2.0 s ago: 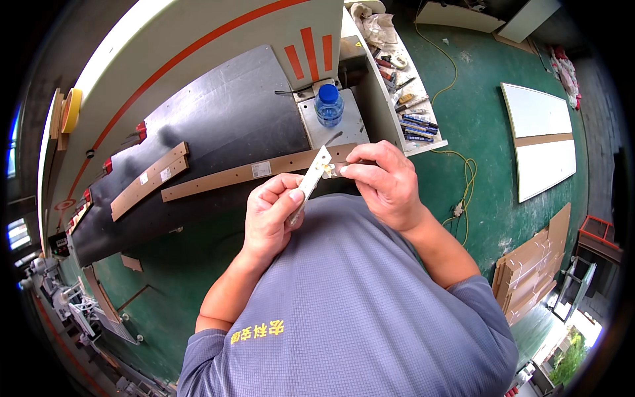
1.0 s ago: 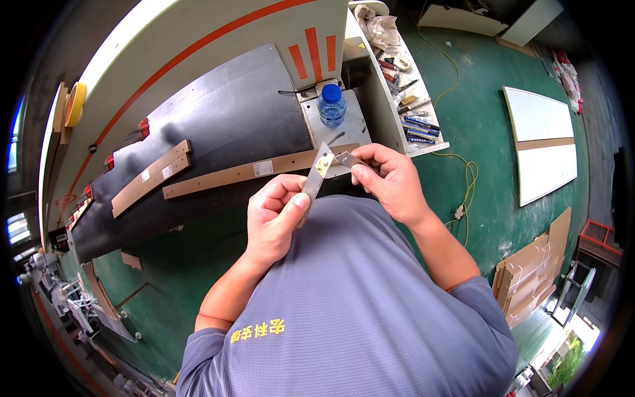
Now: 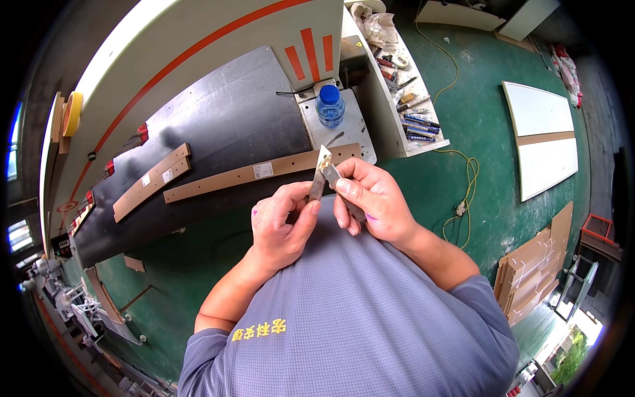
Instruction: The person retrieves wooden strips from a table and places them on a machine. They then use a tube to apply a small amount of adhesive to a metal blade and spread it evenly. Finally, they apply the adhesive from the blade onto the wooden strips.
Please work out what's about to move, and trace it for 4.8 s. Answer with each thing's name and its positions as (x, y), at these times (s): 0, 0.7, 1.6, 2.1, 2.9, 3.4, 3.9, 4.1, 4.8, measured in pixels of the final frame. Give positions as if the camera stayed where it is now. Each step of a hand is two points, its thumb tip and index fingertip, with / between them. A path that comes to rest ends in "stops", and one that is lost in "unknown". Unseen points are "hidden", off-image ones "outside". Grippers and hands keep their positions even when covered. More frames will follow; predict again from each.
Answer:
metal scraper blade with a hole: (340, 188) (351, 162) (345, 170) (345, 176) (349, 179) (348, 176) (356, 180) (356, 179) (346, 184)
left hand: (316, 203)/(312, 187) (305, 192)/(310, 185) (309, 197)/(312, 186) (311, 198)/(314, 188) (313, 200)/(315, 190) stops
right hand: (342, 176)/(333, 185) (356, 168)/(351, 153) (358, 177)/(347, 164) (361, 182)/(353, 170) (363, 182)/(355, 172) (364, 181)/(356, 170) (365, 184)/(351, 170) (364, 181)/(351, 168) (364, 186)/(353, 176)

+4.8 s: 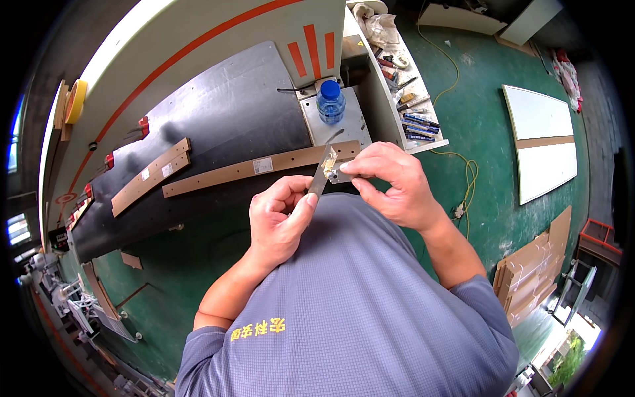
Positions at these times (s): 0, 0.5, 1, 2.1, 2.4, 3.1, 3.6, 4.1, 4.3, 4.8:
left hand: (313, 195)/(315, 185) (312, 196)/(315, 188) (310, 193)/(315, 185) (312, 193)/(316, 185) (301, 186)/(313, 185) (308, 193)/(308, 183) (307, 192)/(302, 186) (309, 193)/(305, 188) stops
right hand: (363, 178)/(353, 167) (362, 180)/(353, 166) (362, 178)/(352, 164) (357, 178)/(352, 161) (358, 176)/(359, 159) (356, 175)/(362, 162) (353, 166)/(350, 153) (344, 174)/(343, 174) (342, 176)/(340, 177) (341, 180)/(342, 183)

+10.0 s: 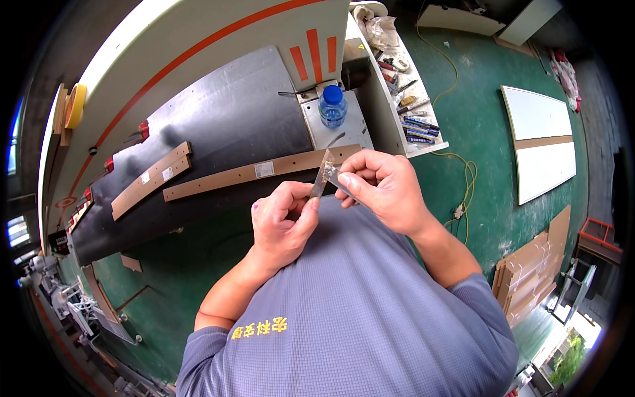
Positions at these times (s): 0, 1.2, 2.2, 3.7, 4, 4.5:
long pointed metal blade with a blob of adhesive: (321, 178) (315, 178) (320, 179) (316, 177) (287, 162) (329, 189)
metal scraper blade with a hole: (339, 182) (345, 179) (344, 183) (351, 171) (379, 158) (380, 153)
left hand: (314, 199)/(310, 194) (307, 192)/(310, 189) (314, 198)/(311, 194) (308, 191)/(309, 188) (290, 168)/(291, 172) (325, 195)/(319, 197)
right hand: (343, 177)/(341, 178) (348, 172)/(344, 176) (347, 179)/(345, 180) (359, 170)/(358, 173) (383, 156)/(383, 156) (375, 152)/(378, 151)

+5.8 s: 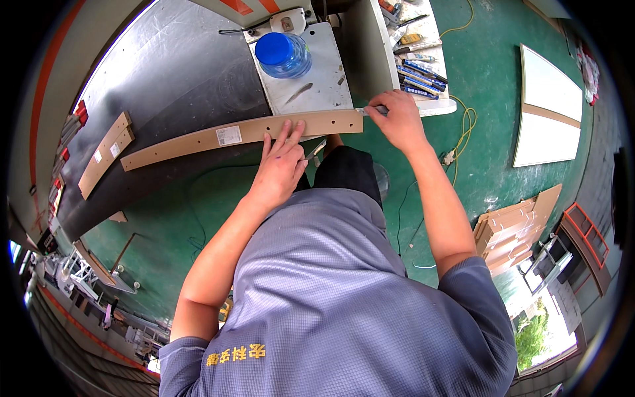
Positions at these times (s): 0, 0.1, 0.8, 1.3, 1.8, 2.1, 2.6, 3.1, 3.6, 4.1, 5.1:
long pointed metal blade with a blob of adhesive: (313, 153) (314, 153) (314, 152) (313, 152) (313, 152) (313, 153) (312, 153) (312, 153) (311, 153) (313, 145) (346, 144)
metal scraper blade with a hole: (375, 110) (376, 109) (375, 108) (375, 101) (374, 98) (376, 96) (371, 99) (382, 98) (380, 102) (385, 135) (377, 129)
right hand: (371, 109)/(376, 108) (372, 108)/(377, 107) (374, 107)/(378, 104) (353, 115)/(377, 92) (355, 110)/(379, 88) (359, 103)/(379, 88) (362, 105)/(357, 104) (363, 105)/(372, 98) (366, 106)/(363, 104) (385, 132)/(376, 132) (382, 134)/(369, 135)

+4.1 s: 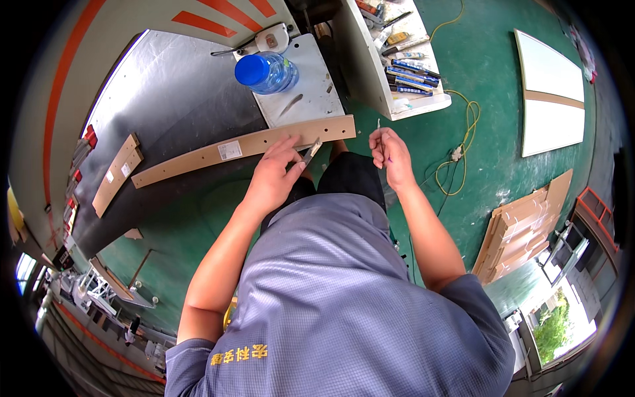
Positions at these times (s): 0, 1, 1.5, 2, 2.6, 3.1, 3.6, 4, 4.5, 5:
long pointed metal blade with a blob of adhesive: (310, 154) (333, 150) (332, 152) (333, 158) (334, 154) (297, 140) stops
metal scraper blade with a hole: (380, 137) (363, 132) (360, 133) (355, 141) (366, 126) (380, 108) (363, 104) (364, 106) stops
left hand: (302, 165)/(296, 165) (326, 160)/(328, 169) (325, 162)/(329, 171) (324, 164)/(330, 175) (326, 167)/(321, 172) (293, 147)/(291, 152) stops
right hand: (379, 134)/(371, 135) (369, 137)/(357, 139) (370, 139)/(355, 134) (353, 151)/(350, 129) (353, 142)/(347, 112) (367, 114)/(363, 109) (350, 111)/(350, 108) (351, 113)/(353, 109) (352, 112)/(356, 108) (357, 111)/(357, 109)

